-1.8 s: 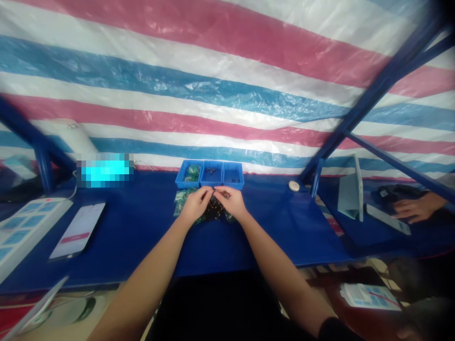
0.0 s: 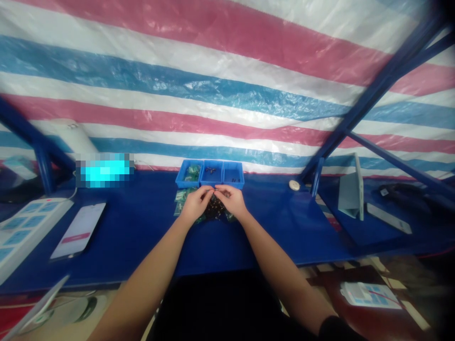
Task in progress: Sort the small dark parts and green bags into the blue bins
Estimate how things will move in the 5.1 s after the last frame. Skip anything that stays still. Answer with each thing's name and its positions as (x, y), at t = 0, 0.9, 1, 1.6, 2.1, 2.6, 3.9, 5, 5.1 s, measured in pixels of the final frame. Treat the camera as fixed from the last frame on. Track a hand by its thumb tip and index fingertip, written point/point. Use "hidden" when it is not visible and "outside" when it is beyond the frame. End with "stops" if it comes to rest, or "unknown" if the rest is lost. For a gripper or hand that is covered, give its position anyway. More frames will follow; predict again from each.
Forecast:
right hand: (216, 193)/(215, 187) (217, 193)/(215, 187) (217, 192)/(215, 188) (215, 194)/(214, 189) (221, 188)/(222, 176) (218, 199)/(217, 196) (218, 200)/(213, 199) (215, 203)/(214, 204) (216, 203)/(213, 203)

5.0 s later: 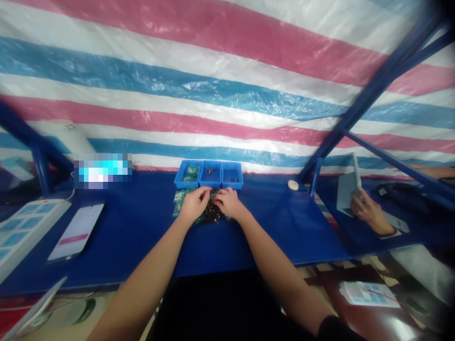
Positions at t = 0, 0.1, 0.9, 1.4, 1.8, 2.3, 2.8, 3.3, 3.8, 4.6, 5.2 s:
small dark part: hidden hidden hidden hidden (214, 204) (216, 189) stops
right hand: (215, 203)/(213, 204) (215, 203)/(213, 203) (214, 209)/(214, 208) (212, 208)/(214, 207) (214, 207)/(214, 207) (220, 190)/(217, 185) (218, 193)/(214, 192) (217, 194)/(215, 188) stops

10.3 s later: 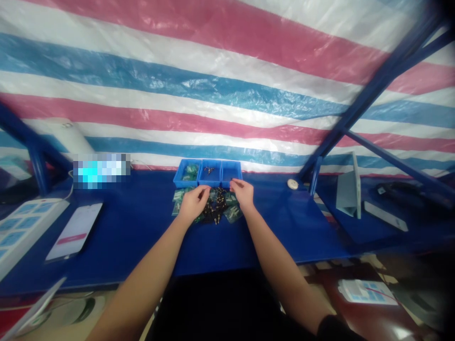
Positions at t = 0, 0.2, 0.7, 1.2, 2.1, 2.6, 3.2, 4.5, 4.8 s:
small dark part: hidden hidden hidden (223, 191) (214, 190) stops
right hand: (231, 182)/(232, 180) (234, 180)/(233, 177) (226, 192)/(226, 191) (224, 192)/(224, 191) (217, 192)/(215, 190) (215, 194)/(214, 192) (217, 196)/(215, 194) (215, 193)/(215, 190) (215, 193)/(214, 190)

